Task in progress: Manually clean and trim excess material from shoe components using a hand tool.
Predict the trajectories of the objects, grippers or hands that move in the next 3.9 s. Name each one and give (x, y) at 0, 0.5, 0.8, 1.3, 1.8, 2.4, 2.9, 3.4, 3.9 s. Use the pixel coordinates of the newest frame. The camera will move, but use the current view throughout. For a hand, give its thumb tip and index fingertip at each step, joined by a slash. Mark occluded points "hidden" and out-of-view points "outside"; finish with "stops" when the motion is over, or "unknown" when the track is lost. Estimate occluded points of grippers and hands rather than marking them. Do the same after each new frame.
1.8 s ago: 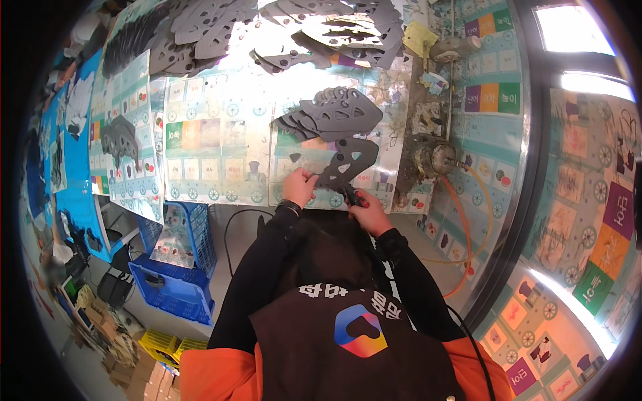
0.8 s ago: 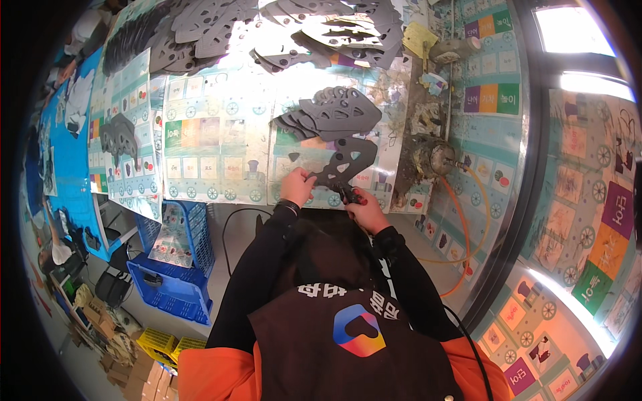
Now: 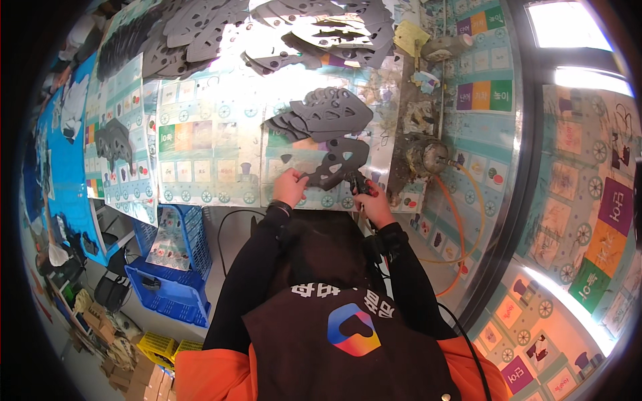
black spray gun with hoses: (359, 183) (371, 175) (374, 169) (370, 168) (365, 174) (355, 180) (354, 187) (339, 187) (376, 174)
gray perforated shoe panel: (338, 162) (339, 162) (339, 162) (338, 161) (338, 161) (337, 161) (337, 163) (332, 160) (153, 136)
left hand: (308, 178)/(302, 179) (306, 177)/(301, 178) (306, 178)/(301, 178) (307, 177)/(301, 179) (307, 177)/(302, 179) (307, 178)/(302, 179) (308, 178)/(303, 179) (304, 176)/(301, 176) (150, 175)/(149, 174)
right hand: (355, 196)/(355, 189) (366, 188)/(366, 182) (370, 183)/(370, 176) (364, 178)/(364, 172) (361, 186)/(362, 181) (350, 192)/(350, 186) (352, 200)/(351, 193) (339, 202)/(337, 196) (374, 190)/(369, 177)

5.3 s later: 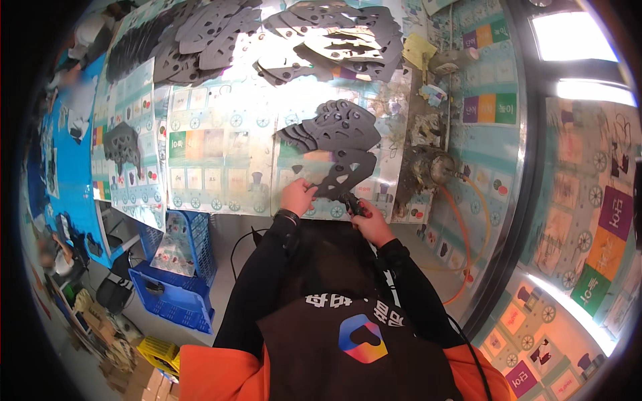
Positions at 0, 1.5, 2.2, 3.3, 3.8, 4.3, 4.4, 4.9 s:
black spray gun with hoses: (353, 205) (372, 190) (381, 179) (373, 188) (361, 194) (361, 198) (358, 197) (377, 197)
right hand: (353, 218)/(352, 211) (369, 204)/(368, 196) (376, 194)/(377, 187) (368, 200)/(367, 193) (357, 207)/(356, 199) (358, 210)/(357, 204) (356, 210)/(354, 203) (370, 212)/(367, 196)

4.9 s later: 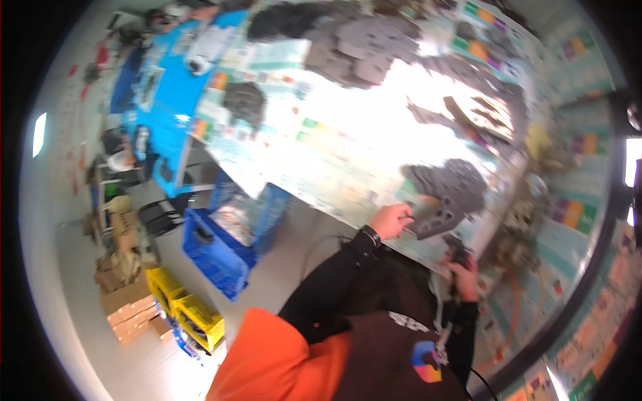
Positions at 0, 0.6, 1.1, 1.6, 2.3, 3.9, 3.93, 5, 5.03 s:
black spray gun with hoses: (458, 253) (462, 247) (463, 260) (435, 256) (435, 256) (466, 247) (466, 247) (461, 248) (461, 248)
gray perforated shoe panel: (443, 217) (248, 99) stops
gray perforated shoe panel: (456, 185) (456, 185) (452, 216) (441, 228) stops
left hand: (404, 217)/(403, 214) (400, 169)/(389, 156) (417, 207)/(413, 202) (407, 231)/(402, 230) stops
right hand: (448, 264)/(451, 249) (454, 263)/(455, 251) (454, 273)/(457, 262) (430, 266)/(431, 258) (430, 266)/(431, 261) (458, 257)/(460, 252) (459, 256)/(461, 251) (453, 257)/(454, 252) (454, 257)/(454, 252)

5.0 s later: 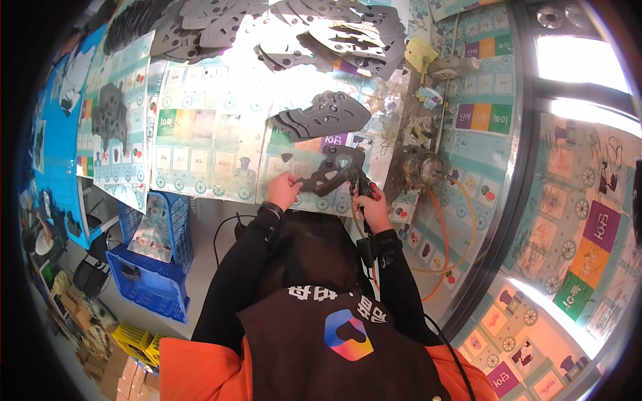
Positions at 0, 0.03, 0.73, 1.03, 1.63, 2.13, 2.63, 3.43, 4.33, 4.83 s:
black spray gun with hoses: (362, 184) (362, 184) (352, 190) (352, 194) (346, 196) (377, 192) (363, 187) (372, 193) (335, 198) (338, 196)
gray perforated shoe panel: (334, 168) (334, 168) (333, 169) (333, 169) (334, 169) (281, 145) (114, 99) stops
gray perforated shoe panel: (336, 114) (336, 114) (336, 114) (336, 114) (336, 114) (336, 114) (336, 114) (349, 125) (331, 166) (332, 166)
left hand: (301, 184)/(295, 185) (301, 184)/(295, 185) (301, 185)/(296, 186) (301, 184)/(296, 185) (303, 183)/(298, 185) (250, 162)/(251, 158) (285, 124)/(270, 109) (316, 128)/(308, 129) (301, 183)/(295, 186) (300, 184)/(295, 185)
right hand: (357, 196)/(356, 191) (357, 196)/(356, 191) (348, 203)/(348, 195) (346, 207)/(345, 201) (341, 209)/(340, 203) (375, 207)/(371, 195) (360, 207)/(358, 194) (368, 213)/(366, 200) (335, 212)/(334, 206) (337, 210)/(337, 205)

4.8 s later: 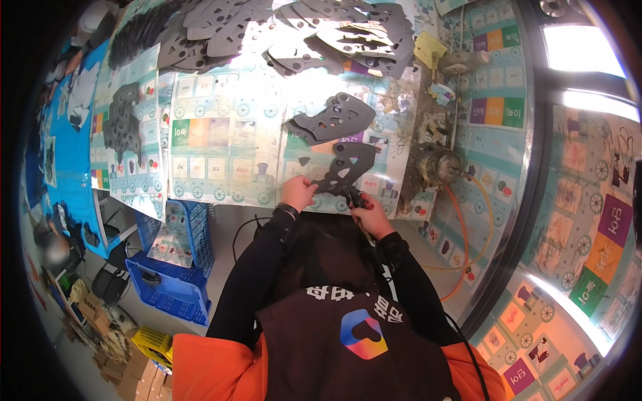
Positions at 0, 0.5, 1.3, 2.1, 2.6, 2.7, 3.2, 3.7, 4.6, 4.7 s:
black spray gun with hoses: (354, 197) (365, 190) (381, 179) (378, 174) (374, 180) (376, 182) (367, 186) (365, 194) (366, 198) (370, 194)
right hand: (354, 211)/(353, 206) (363, 205)/(363, 199) (375, 192)/(375, 187) (373, 186)/(373, 181) (370, 192)/(370, 188) (372, 195)/(371, 190) (363, 200)/(362, 193) (363, 208)/(361, 201) (362, 212)/(357, 200) (367, 210)/(363, 197)

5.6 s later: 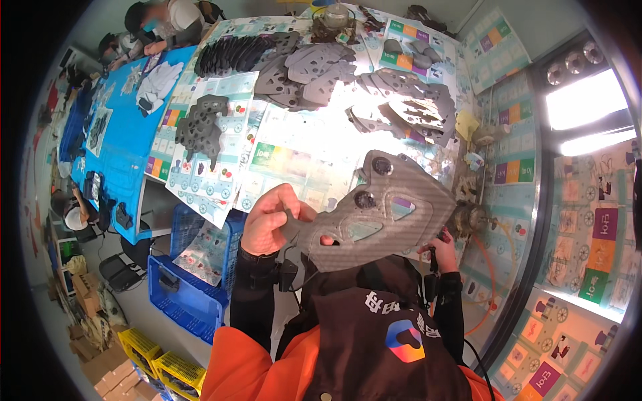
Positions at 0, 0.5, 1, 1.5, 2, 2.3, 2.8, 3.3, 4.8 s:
black spray gun with hoses: (437, 236) (429, 231) (435, 226) (440, 230) (438, 244) (438, 245) (409, 238) (405, 236) (416, 230)
gray perforated shoe panel: (379, 214) (338, 211) (293, 173) (216, 127) (235, 119) stops
gray perforated shoe panel: (396, 174) (396, 174) (396, 174) (396, 174) (396, 174) (409, 186) (402, 211) stops
left hand: (284, 214)/(291, 212) (256, 216)/(267, 214) (262, 188)/(268, 184) (226, 155)/(227, 162) (373, 171)/(360, 164) (384, 187)/(378, 187) (374, 217)/(368, 218) (377, 221)/(371, 224) (375, 221)/(368, 224)
right hand: (430, 239)/(429, 230) (424, 242)/(423, 233) (433, 239)/(434, 230) (436, 244)/(438, 235) (435, 257)/(436, 245) (436, 258)/(436, 245) (410, 251)/(408, 243) (404, 247)/(405, 242) (415, 242)/(415, 238)

